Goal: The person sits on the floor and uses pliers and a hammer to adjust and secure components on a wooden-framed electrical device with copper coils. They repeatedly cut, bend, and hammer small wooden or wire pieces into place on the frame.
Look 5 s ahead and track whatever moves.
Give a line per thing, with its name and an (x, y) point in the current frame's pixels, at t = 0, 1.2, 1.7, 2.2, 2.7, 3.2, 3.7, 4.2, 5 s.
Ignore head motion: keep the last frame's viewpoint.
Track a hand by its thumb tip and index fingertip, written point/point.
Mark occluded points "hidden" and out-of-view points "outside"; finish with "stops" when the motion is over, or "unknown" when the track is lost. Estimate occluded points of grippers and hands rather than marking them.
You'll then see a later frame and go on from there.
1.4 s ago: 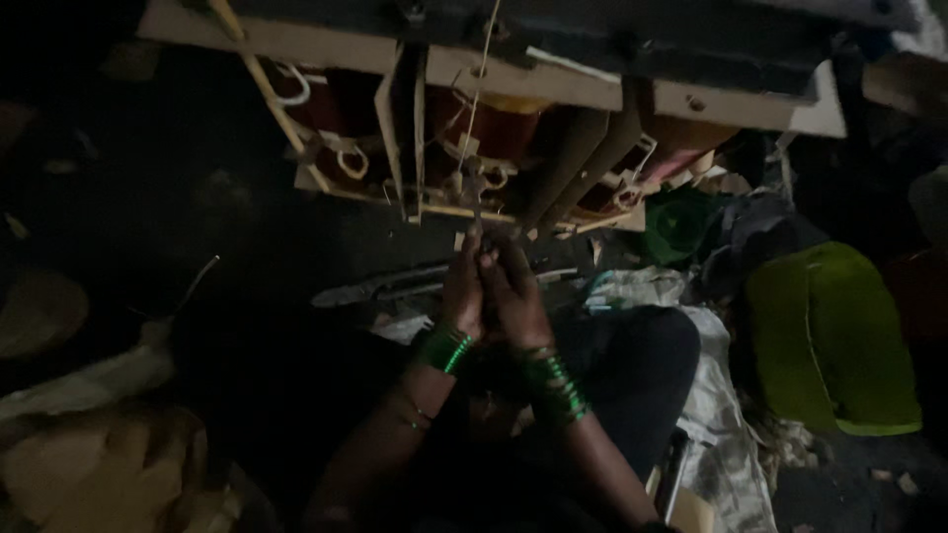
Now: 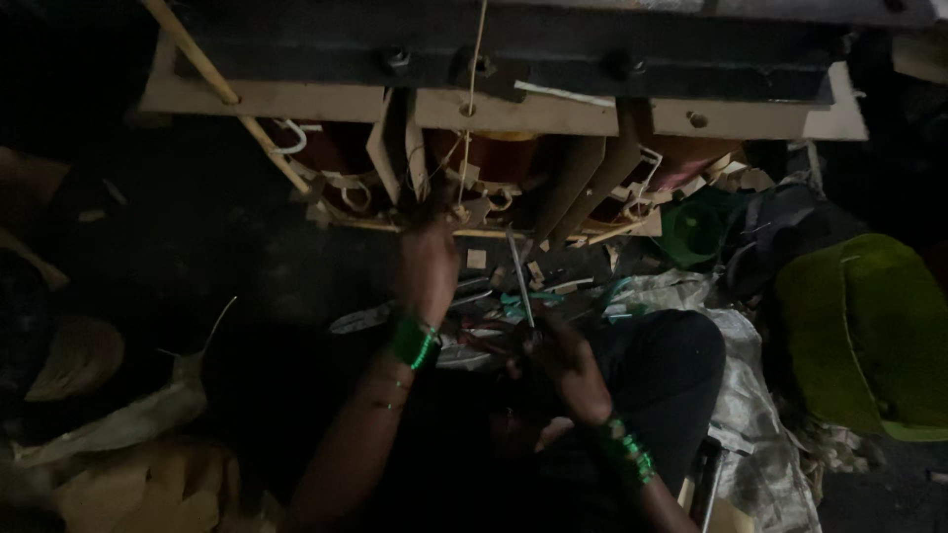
slim metal file: (526, 296) (519, 256) (509, 259) (514, 260) (510, 262) (518, 265) (517, 293) (513, 285) (527, 285)
thin copper lead wire: (444, 163) (448, 176) (449, 170) (452, 169) (445, 171) (437, 179) (412, 233) (418, 238) hidden
left hand: (446, 224)/(445, 220) (446, 224)/(454, 216) (449, 227)/(446, 211) (453, 218)/(455, 209) (450, 214)/(450, 203) (451, 213)/(451, 202) (450, 219)/(445, 203) (444, 219)/(449, 206) (455, 247)/(455, 226)
right hand: (529, 343)/(526, 305) (530, 285)/(528, 264) (522, 286)/(515, 275) (533, 284)/(521, 268) (528, 284)/(516, 279) (541, 299)/(539, 284) (530, 322)/(523, 302) (528, 313)/(524, 296) (543, 315)/(543, 294)

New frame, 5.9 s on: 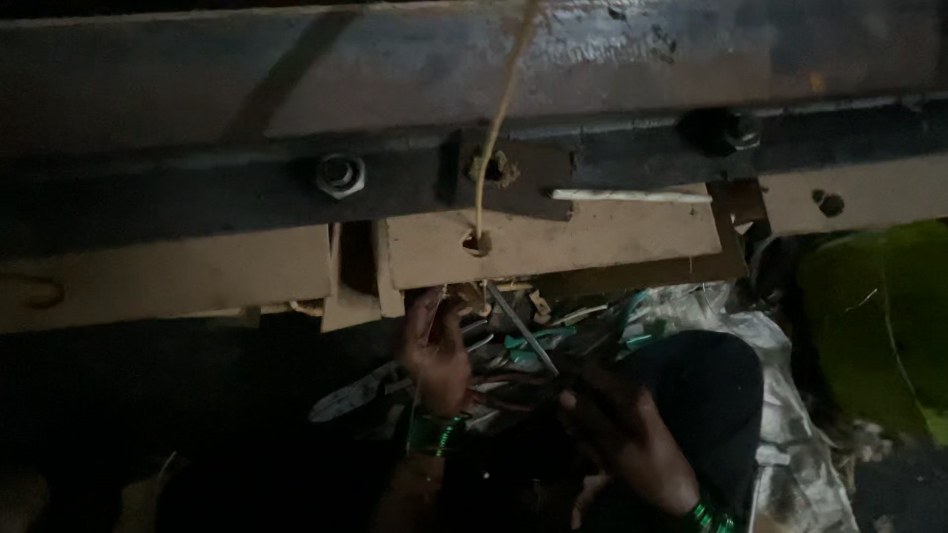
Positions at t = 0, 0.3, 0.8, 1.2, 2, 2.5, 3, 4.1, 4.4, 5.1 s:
slim metal file: (536, 348) (534, 321) (441, 361) (441, 361) (441, 361) (441, 361) (441, 361) hidden hidden hidden
red-handled pliers: (501, 391) (501, 391) (501, 391) (503, 371) (482, 395) (491, 407) (492, 409) (469, 394) stops
thin copper lead wire: hidden hidden hidden hidden (373, 339) (354, 386) (349, 391) (408, 273) (420, 249) (417, 262)
cardboard divider sheet: (388, 274) (388, 274) (388, 274) (389, 264) (362, 299) (355, 320) (347, 317) (399, 257) stops
left hand: (438, 314)/(434, 292) (421, 282)/(431, 259) (430, 270)/(441, 250) (440, 280)/(443, 262) (417, 312)/(423, 286) (430, 320)/(434, 301) (425, 315)/(430, 301) (368, 281)/(363, 266) (377, 254)/(378, 247) (383, 256)/(383, 249)
right hand: (568, 397)/(565, 364) (558, 365)/(554, 342) (510, 426)/(510, 410) (472, 361)/(476, 341) (473, 391)/(468, 368) (496, 427)/(470, 399) (485, 399)/(466, 373) (469, 293)/(475, 255) (463, 246)/(465, 234) (508, 252)/(515, 234)

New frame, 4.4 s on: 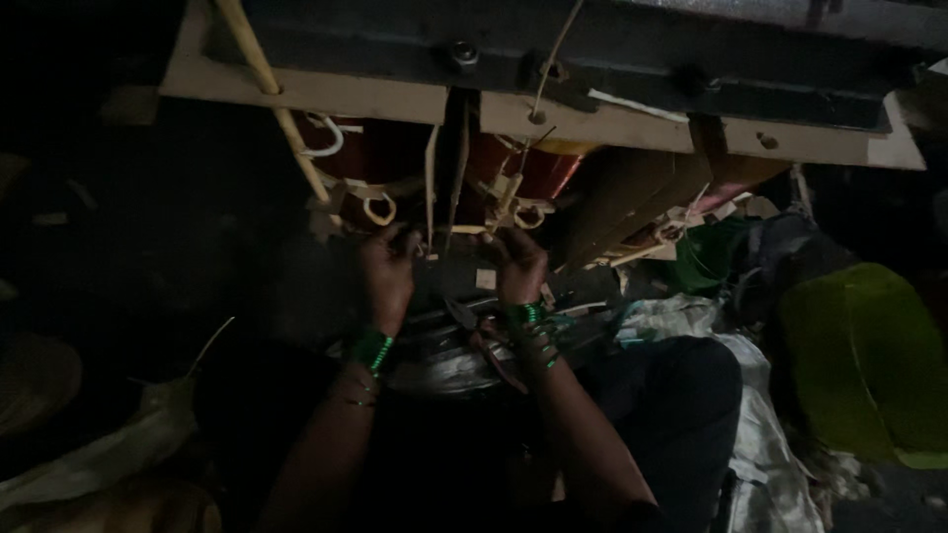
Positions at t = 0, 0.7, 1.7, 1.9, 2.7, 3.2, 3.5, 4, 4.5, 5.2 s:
left hand: (417, 228)/(418, 225) (422, 231)/(421, 228) (427, 212)/(426, 202) (416, 197)/(421, 189) (441, 214)/(442, 213) (440, 232)/(444, 240) (436, 228)/(438, 237) (418, 227)/(429, 227) (434, 223)/(436, 238) (411, 236)/(417, 234)
right hand: (489, 239)/(492, 230) (533, 220)/(541, 203) (544, 170)/(549, 150) (542, 162)/(551, 142) (416, 309)/(427, 303) (431, 304)/(441, 301) (432, 306)/(441, 302) (443, 310)/(449, 308) (455, 269)/(463, 266) (468, 273)/(478, 264)

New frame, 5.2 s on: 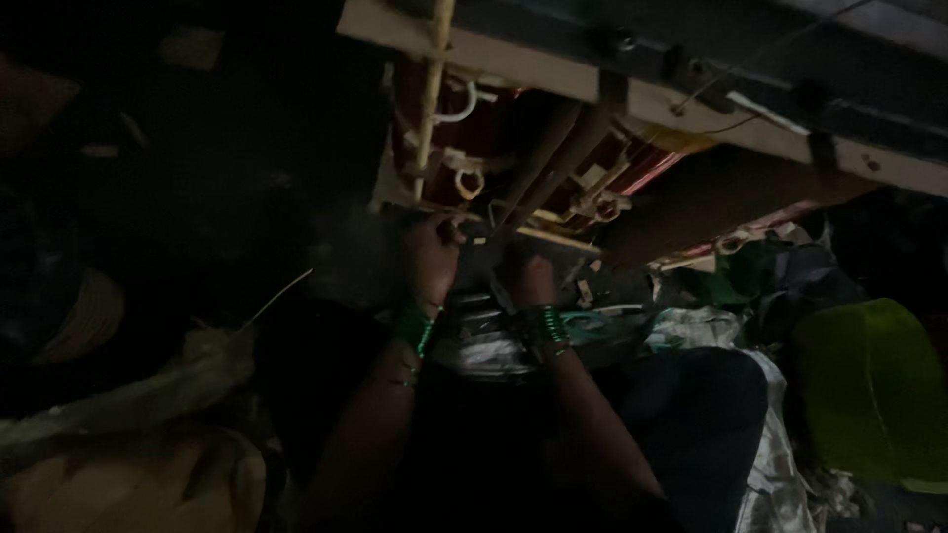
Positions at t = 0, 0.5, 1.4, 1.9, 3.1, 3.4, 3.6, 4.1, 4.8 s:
teal-handled wire cutters: (578, 324) (578, 324) (578, 324) (578, 324) (490, 333) (469, 333) (468, 345) (678, 371) (674, 357)
long white insulating sleeve: (610, 309) (610, 309) (610, 309) (610, 309) (610, 309) (610, 309) (610, 309) (636, 321) (745, 342)
thin copper lead wire: (495, 215) (492, 217) (487, 218) (485, 222) (460, 271) (455, 271) hidden hidden hidden
left hand: (465, 219)/(469, 218) (487, 241)/(483, 247) (490, 235)/(486, 245) (475, 199)/(483, 178) (452, 310)/(446, 332) (440, 327)/(450, 334) (431, 339)/(430, 356) (592, 335)/(584, 348) (562, 368)/(561, 350)
right hand: (506, 264)/(516, 256) (503, 255)/(522, 245) (498, 250)/(513, 245) (517, 355)/(534, 342) (509, 324)/(486, 317) (465, 354)/(457, 334) (472, 349)/(449, 338) (678, 358)/(667, 351) (680, 350)/(660, 339)

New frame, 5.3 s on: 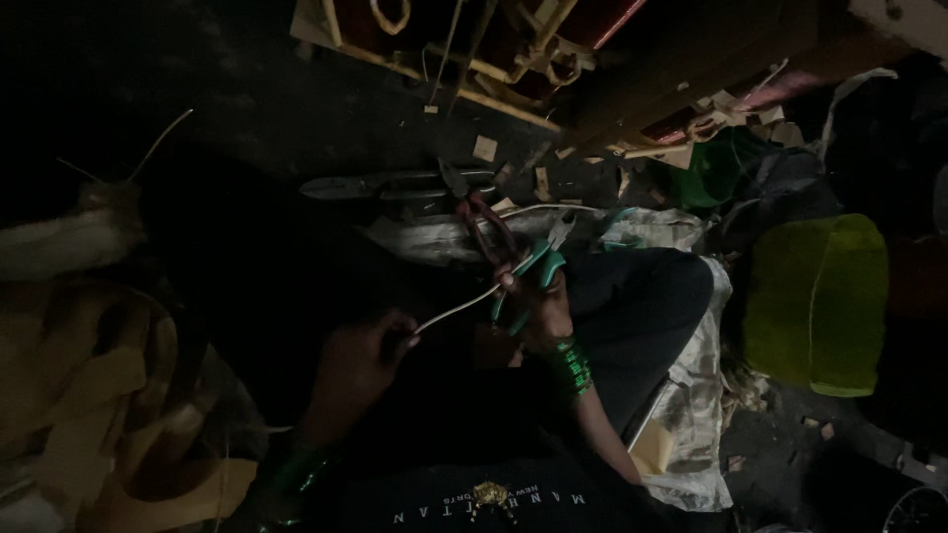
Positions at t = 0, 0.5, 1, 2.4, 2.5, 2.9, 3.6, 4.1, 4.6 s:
teal-handled wire cutters: (542, 264) (566, 243) (498, 254) (388, 221) stops
long white insulating sleeve: (474, 301) (444, 270) (410, 243) (359, 310) stops
short white sleeve piece: hidden hidden hidden (432, 199) (417, 201) (437, 192) (432, 210) (433, 195) (418, 165)
thin copper lead wire: (428, 67) (428, 67) (428, 67) (428, 67) (428, 67) (430, 73) (411, 122) (426, 95) (430, 77)
left hand: (420, 340)/(412, 319) (490, 238)/(502, 228) (464, 232)/(489, 206) (443, 228)/(431, 194) (410, 196)/(409, 179) (400, 153)/(410, 142) (414, 158)/(421, 142) (411, 149)/(425, 146) (405, 128)/(422, 117)
right hand: (507, 278)/(519, 261) (550, 248)/(546, 241) (509, 279)/(506, 257) (466, 234)/(451, 218) (467, 224)/(452, 208) (439, 199)/(432, 177) (433, 212)/(425, 188) (433, 186)/(430, 175) (421, 150)/(418, 154)

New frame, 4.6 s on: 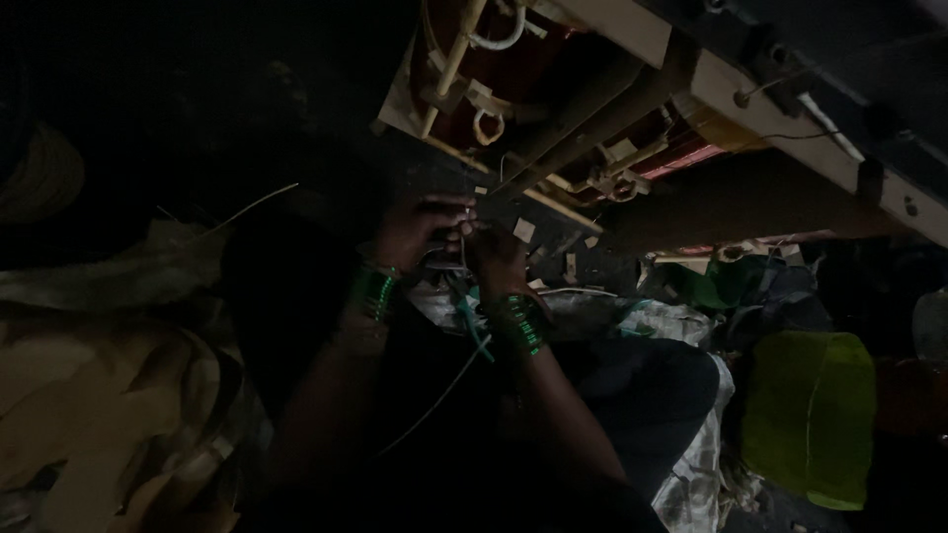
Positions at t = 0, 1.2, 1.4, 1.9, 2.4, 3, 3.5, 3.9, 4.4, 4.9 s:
short white sleeve piece: (464, 241) (468, 202) (469, 198) (473, 193) (483, 181) (502, 169) hidden hidden hidden hidden
thin copper lead wire: (496, 175) (501, 171) (502, 172) (503, 169) (500, 174) (512, 180) (516, 170) (522, 171) (529, 173) (516, 160)
left hand: (462, 211)/(476, 201) (473, 206)/(494, 189) (478, 192)/(497, 189) (474, 203)/(499, 204) (463, 191)/(498, 170) (500, 177)/(521, 141) (489, 154)/(498, 143) (503, 156)/(507, 160) (498, 138)/(507, 159) (503, 151)/(478, 136)
right hand: (468, 228)/(462, 229) (465, 257)/(461, 258) (470, 253)/(464, 257) (477, 250)/(471, 248) (488, 250)/(485, 254) (531, 232)/(526, 234) (541, 197)/(534, 194) (499, 184)/(503, 165) (577, 184)/(573, 183) (568, 174)/(564, 171)

